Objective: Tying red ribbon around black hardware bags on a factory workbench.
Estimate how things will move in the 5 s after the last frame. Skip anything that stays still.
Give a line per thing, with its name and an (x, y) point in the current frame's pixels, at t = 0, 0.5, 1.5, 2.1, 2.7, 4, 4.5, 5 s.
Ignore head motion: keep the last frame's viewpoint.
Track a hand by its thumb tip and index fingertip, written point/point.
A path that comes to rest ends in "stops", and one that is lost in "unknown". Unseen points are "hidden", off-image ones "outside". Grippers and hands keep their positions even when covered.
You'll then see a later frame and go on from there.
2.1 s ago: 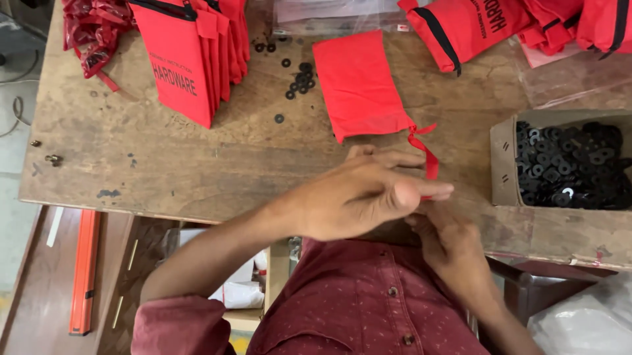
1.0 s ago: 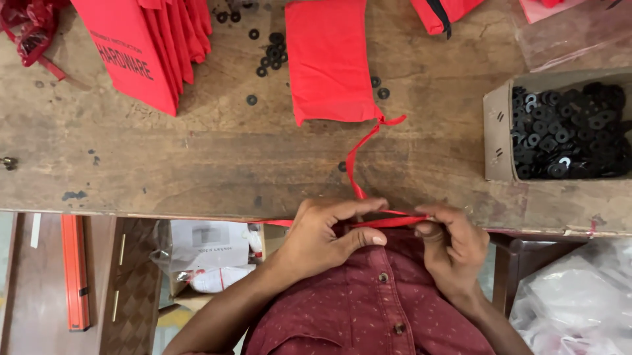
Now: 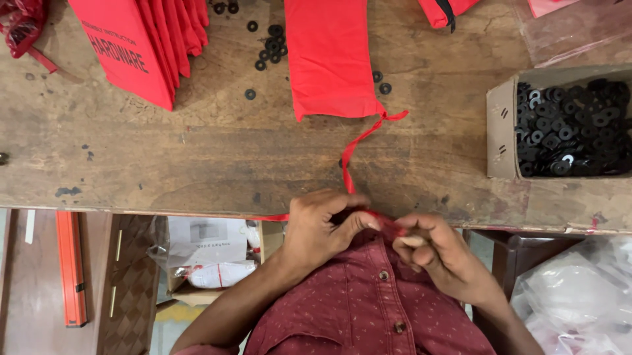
red hardware pouch: (330, 56) (330, 56) (330, 56) (330, 56) (330, 56) outside (72, 215) (53, 221)
long red ribbon: (375, 218) (381, 206) (381, 203) (357, 212) (349, 192) hidden (242, 249) (353, 212)
wooden-handled knife: hidden hidden (430, 207) (432, 131) (446, 133) stops
left hand: (377, 220)/(363, 205) (344, 210)/(365, 162) (366, 207)/(353, 200) (354, 204)/(355, 191) (344, 182)/(352, 173) outside (106, 236)/(101, 241) (132, 235)/(107, 226)
right hand: (412, 254)/(403, 229) (407, 250)/(405, 236) (453, 217)/(454, 211) (419, 170)/(432, 132) (358, 220)/(373, 174) unknown

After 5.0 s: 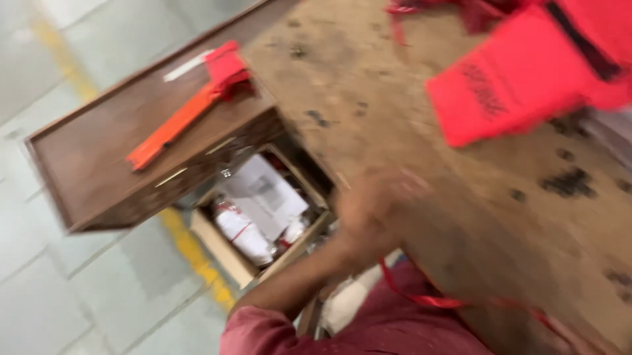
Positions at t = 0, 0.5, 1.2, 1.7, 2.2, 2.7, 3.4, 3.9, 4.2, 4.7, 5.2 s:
long red ribbon: (430, 300) outside outside outside outside outside outside outside outside outside outside
left hand: (395, 203)/(405, 187) outside outside outside outside outside outside outside outside outside outside
right hand: (570, 328)/(561, 303) outside outside outside outside outside outside outside outside outside outside

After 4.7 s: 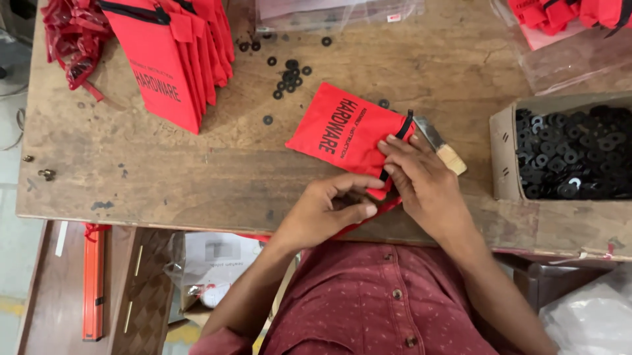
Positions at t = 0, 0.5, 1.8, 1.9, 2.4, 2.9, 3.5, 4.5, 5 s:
red hardware pouch: (350, 131) (350, 134) (351, 135) (350, 135) (346, 133) (351, 129) (351, 127) (360, 138) (361, 167)
long red ribbon: (375, 213) (371, 214) (378, 246) (376, 240) (379, 242) (377, 235) (372, 237) (369, 199) (349, 188)
left hand: (370, 207)/(379, 186) (371, 198)/(379, 186) (371, 188)/(377, 183) (371, 188)/(377, 183) (372, 194)/(371, 182) (361, 192)/(355, 184) (383, 211)/(375, 189) (355, 206)/(364, 210) (328, 201)/(344, 188)
right hand: (386, 168)/(386, 151) (389, 167)/(389, 155) (390, 207)/(395, 198) (388, 206)/(393, 194) (380, 207)/(391, 158) (380, 205)/(371, 179) (378, 188)/(377, 171) (382, 198)/(381, 183) (397, 207)/(400, 194)

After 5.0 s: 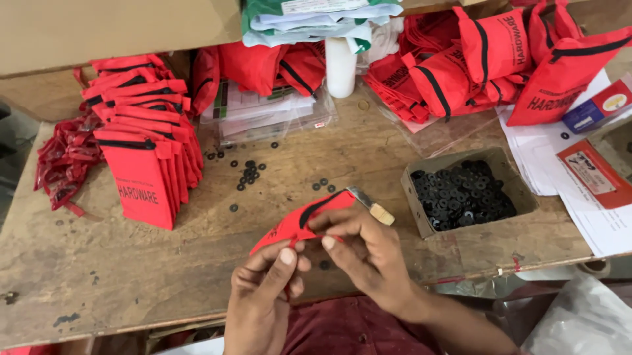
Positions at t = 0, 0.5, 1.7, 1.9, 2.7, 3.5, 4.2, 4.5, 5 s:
red hardware pouch: (301, 223) (292, 235) (362, 282) (365, 294) (349, 275) (343, 270) (339, 287) (340, 295) (326, 293)
long red ribbon: (298, 243) (312, 260) (228, 315) (229, 313) (304, 284) (338, 228) (327, 249) (321, 241) (330, 244)
left hand: (287, 257)/(297, 248) (304, 274)/(316, 256) (321, 256)/(319, 246) (328, 256)/(327, 248) (323, 239)/(335, 232) (303, 245)/(319, 250) (325, 263)/(322, 246) (312, 254)/(310, 235) (322, 246)/(318, 232)
right hand: (330, 246)/(329, 237) (324, 290)/(310, 273) (334, 243)/(323, 245) (335, 242)/(328, 253) (344, 244)/(349, 220) (362, 221)/(361, 214) (333, 241)/(332, 232) (336, 235)/(327, 228) (340, 230)/(333, 236)

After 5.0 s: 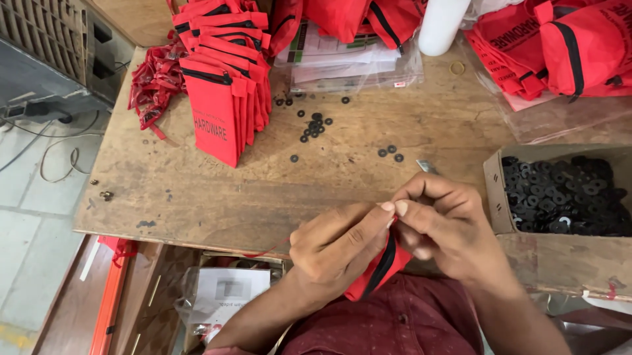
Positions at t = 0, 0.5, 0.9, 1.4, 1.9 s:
red hardware pouch: (378, 268) (402, 262) (400, 271) (379, 265) (391, 226)
long red ribbon: (393, 219) (382, 219) (350, 253) (391, 222) (350, 240)
left hand: (386, 219)/(387, 204) (366, 217)/(372, 221) (373, 214)/(386, 214) (370, 206)/(375, 206) (382, 234)/(381, 222)
right hand: (405, 205)/(396, 210) (389, 226)/(397, 191) (396, 222)/(401, 210) (416, 243)/(417, 242) (404, 201)/(394, 178)

